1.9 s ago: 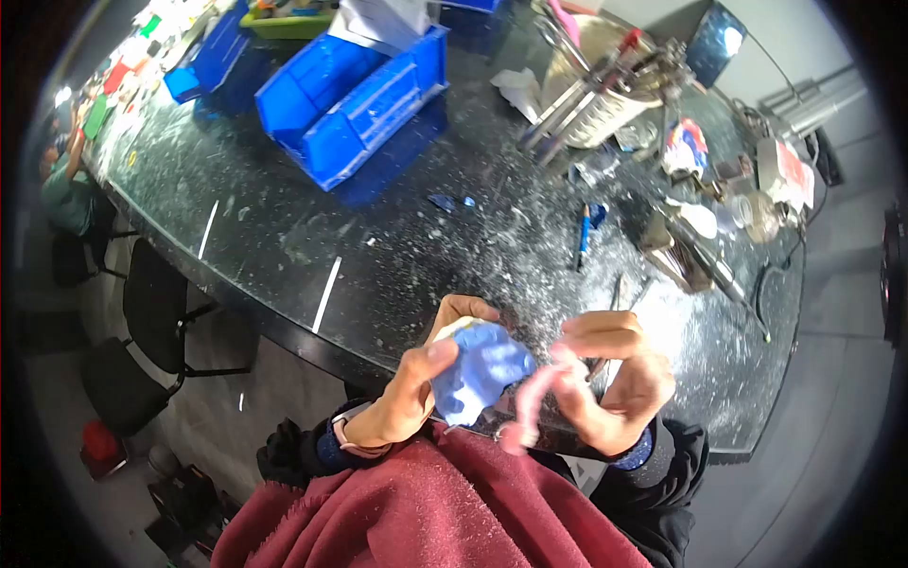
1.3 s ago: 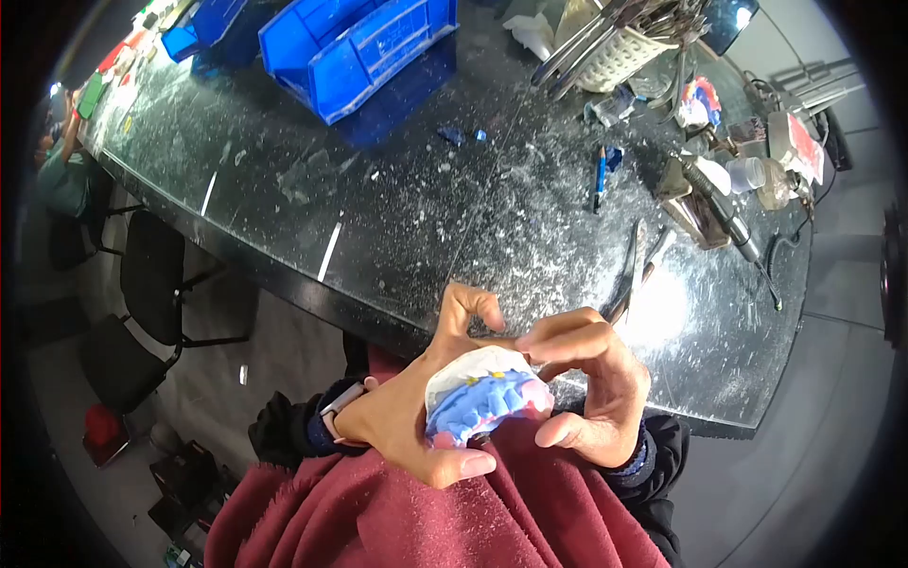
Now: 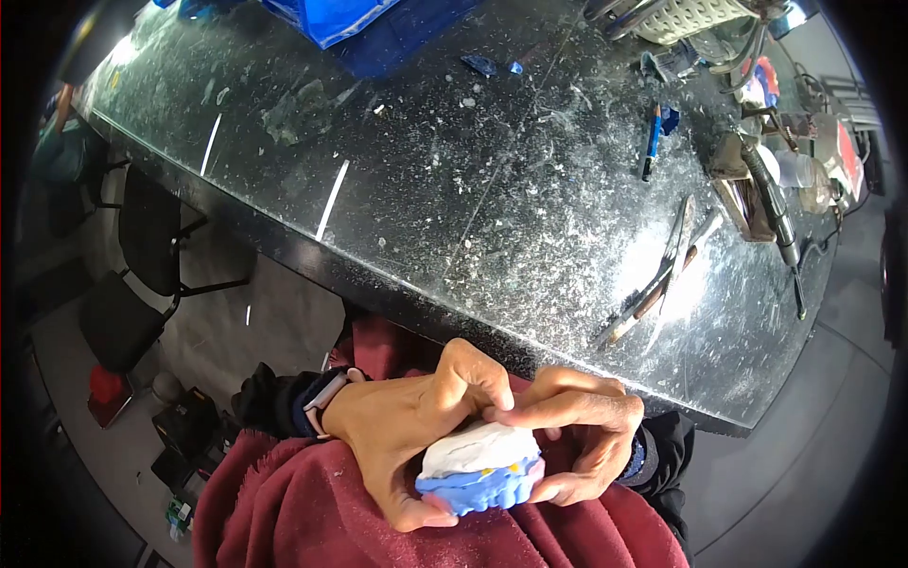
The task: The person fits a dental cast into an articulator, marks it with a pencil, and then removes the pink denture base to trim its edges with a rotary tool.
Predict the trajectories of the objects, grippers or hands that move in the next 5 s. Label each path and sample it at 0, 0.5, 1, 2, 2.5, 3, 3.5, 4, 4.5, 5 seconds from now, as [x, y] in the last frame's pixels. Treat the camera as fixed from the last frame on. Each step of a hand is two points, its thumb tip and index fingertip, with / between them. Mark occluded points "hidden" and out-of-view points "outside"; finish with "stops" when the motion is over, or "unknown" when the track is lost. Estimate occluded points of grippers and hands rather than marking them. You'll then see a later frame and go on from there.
blue dental cast on metal articulator arm: [480, 470] [543, 438] [542, 445] [453, 459] [442, 420] [422, 410] [433, 427] [442, 422] [445, 387] [453, 393]
pink partial denture: [533, 473] [544, 461] [564, 457] [495, 490] [476, 452] [448, 438] [455, 459] [459, 456] [446, 415] [457, 425]
left hand: [455, 515]/[499, 402] [515, 479]/[532, 394] [533, 505]/[524, 379] [448, 510]/[490, 417] [389, 462]/[473, 391] [414, 469]/[433, 357] [447, 486]/[428, 376] [449, 468]/[441, 368] [435, 454]/[476, 322] [437, 478]/[481, 349]
right hand: [524, 498]/[511, 412] [544, 493]/[550, 377] [553, 448]/[546, 402] [472, 518]/[475, 416] [467, 521]/[488, 377] [448, 463]/[469, 367] [429, 491]/[479, 385] [457, 471]/[498, 391] [460, 444]/[509, 371] [464, 425]/[517, 386]

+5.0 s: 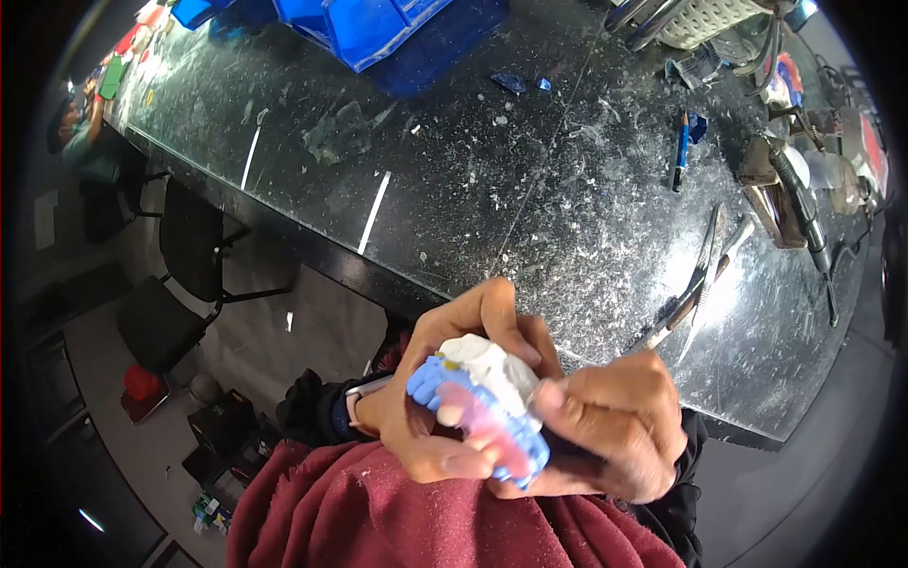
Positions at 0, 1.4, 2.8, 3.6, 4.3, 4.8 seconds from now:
blue dental cast on metal articulator arm: [482, 399] [488, 377] [519, 385] [529, 378] [531, 397] [527, 389]
pink partial denture: [485, 429] [532, 409] [539, 357] [583, 356] [586, 372] [578, 365]
left hand: [463, 477]/[511, 358] [503, 411]/[528, 317] [458, 425]/[545, 300] [474, 469]/[500, 277] [504, 496]/[467, 339] [478, 483]/[458, 314]
right hand: [492, 429]/[541, 394] [508, 437]/[563, 355] [544, 383]/[575, 320] [556, 414]/[535, 304] [561, 397]/[526, 337] [553, 396]/[513, 322]

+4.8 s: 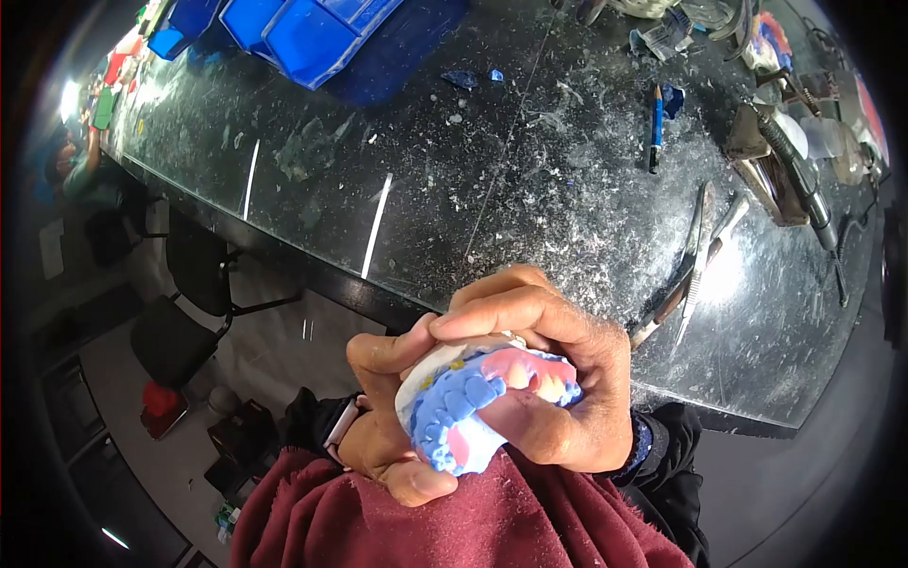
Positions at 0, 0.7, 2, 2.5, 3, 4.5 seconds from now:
blue dental cast on metal articulator arm: [471, 399] [457, 375] [436, 371] [439, 367] [435, 381] [450, 409]
pink partial denture: [526, 373] [490, 344] [431, 327] [434, 320] [433, 343] [471, 450]
left hand: [434, 489]/[402, 323] [377, 439]/[424, 290] [318, 394]/[418, 278] [312, 375]/[410, 268] [315, 408]/[431, 266] [382, 501]/[334, 411]
right hand: [495, 407]/[444, 332] [486, 421]/[439, 281] [462, 449]/[448, 267] [475, 455]/[453, 269] [480, 446]/[485, 261] [505, 450]/[421, 358]

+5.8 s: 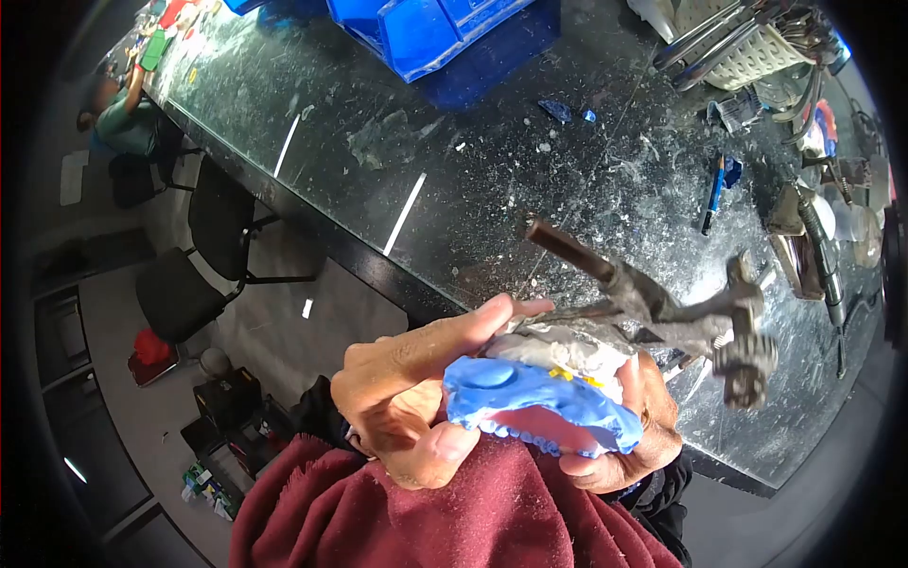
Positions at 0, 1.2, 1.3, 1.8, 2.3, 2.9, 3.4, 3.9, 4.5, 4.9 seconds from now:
blue dental cast on metal articulator arm: [550, 386] [551, 397] [561, 393] [570, 390] [561, 384] [570, 374] [567, 369] [566, 359] [545, 351] [544, 376]
pink partial denture: [546, 429] [527, 431] [538, 426] [551, 433] [551, 427] [563, 422] [579, 414] [599, 391] [579, 374] [571, 386]
left hand: [461, 441]/[473, 298] [482, 396]/[508, 310] [458, 417]/[507, 328] [466, 418]/[459, 317] [482, 433]/[485, 319] [496, 428]/[494, 320] [523, 439]/[477, 349] [544, 426]/[486, 371] [525, 442]/[454, 385] [518, 443]/[507, 304]
right hand: [533, 486]/[595, 351] [526, 465]/[609, 373] [524, 464]/[621, 366] [561, 458]/[624, 347] [580, 455]/[616, 336] [553, 476]/[621, 318] [598, 432]/[602, 304] [634, 390]/[560, 325] [621, 359]/[538, 348] [621, 346]/[535, 358]

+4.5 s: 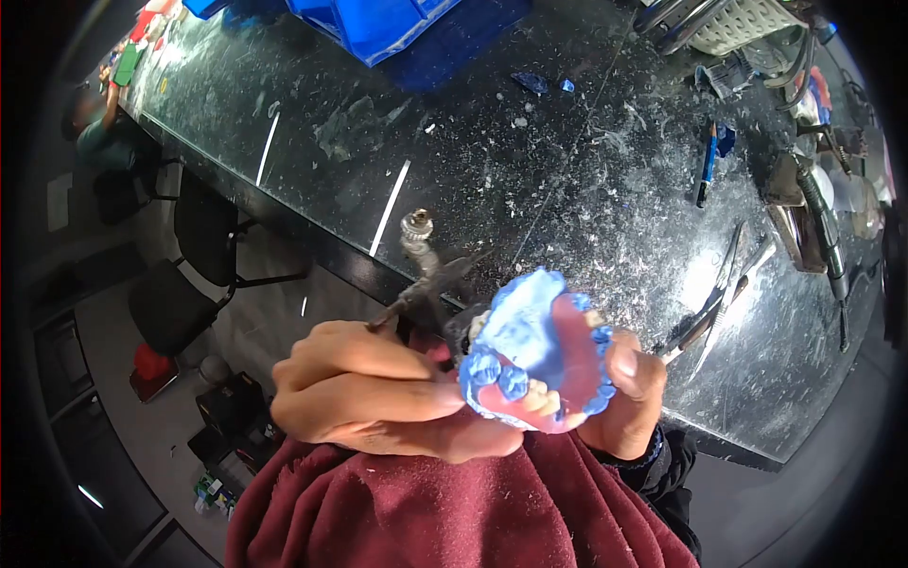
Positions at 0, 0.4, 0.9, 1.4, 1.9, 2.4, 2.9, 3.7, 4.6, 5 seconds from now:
blue dental cast on metal articulator arm: [531, 345] [531, 373] [531, 396] [530, 398] [535, 392] [536, 404] [546, 407] [572, 404] [617, 396] [500, 377]
pink partial denture: [570, 369] [562, 383] [557, 374] [555, 372] [563, 371] [567, 382] [579, 383] [627, 405] [643, 383] [517, 382]
left hand: [515, 445]/[430, 391] [507, 446]/[479, 302] [546, 445]/[477, 341] [532, 473]/[453, 337] [555, 430]/[507, 349] [548, 462]/[496, 373] [561, 474]/[505, 386] [523, 447]/[554, 461] [542, 492]/[569, 358] [531, 457]/[505, 262]
right hand: [616, 350]/[525, 340] [616, 335]/[522, 351] [613, 318]/[505, 345] [614, 322]/[503, 347] [614, 311]/[509, 311] [534, 459]/[589, 383] [538, 477]/[579, 417] [540, 488]/[634, 427] [578, 537]/[700, 262] [543, 488]/[650, 304]

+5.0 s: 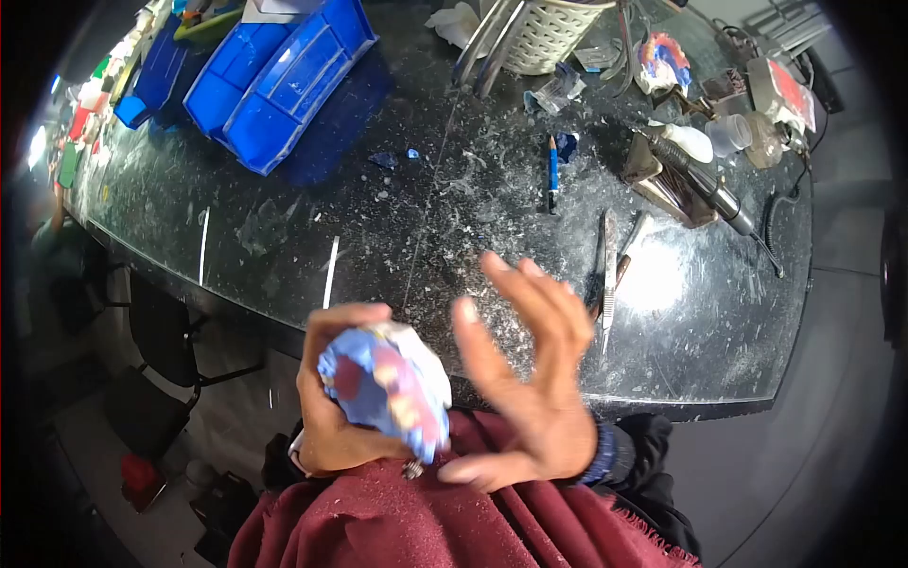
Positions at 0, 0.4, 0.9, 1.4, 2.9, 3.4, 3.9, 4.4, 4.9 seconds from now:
blue dental cast on metal articulator arm: [386, 389] [322, 402] [306, 401] [341, 400] [344, 414] [345, 415] [341, 415] [338, 407] [346, 397]
pink partial denture: [400, 390] [341, 410] [323, 428] [367, 426] [368, 439] [367, 439] [366, 439] [366, 429] [381, 398]
short blue pencil: [552, 173] [548, 168] [577, 402] [497, 451] [491, 457] [498, 462] [504, 454] [522, 417] [501, 394]
left hand: [435, 450]/[370, 306] [406, 444]/[265, 332] [337, 458]/[248, 341] [414, 442]/[280, 351] [406, 448]/[256, 368] [411, 458]/[253, 370] [392, 469]/[285, 366] [410, 455]/[280, 337] [428, 438]/[295, 338]
right hand: [437, 467]/[464, 307] [584, 203]/[535, 177] [529, 425]/[555, 385] [450, 469]/[468, 441] [427, 459]/[465, 441] [433, 463]/[468, 447] [440, 464]/[473, 439] [484, 446]/[504, 420] [426, 456]/[439, 404]

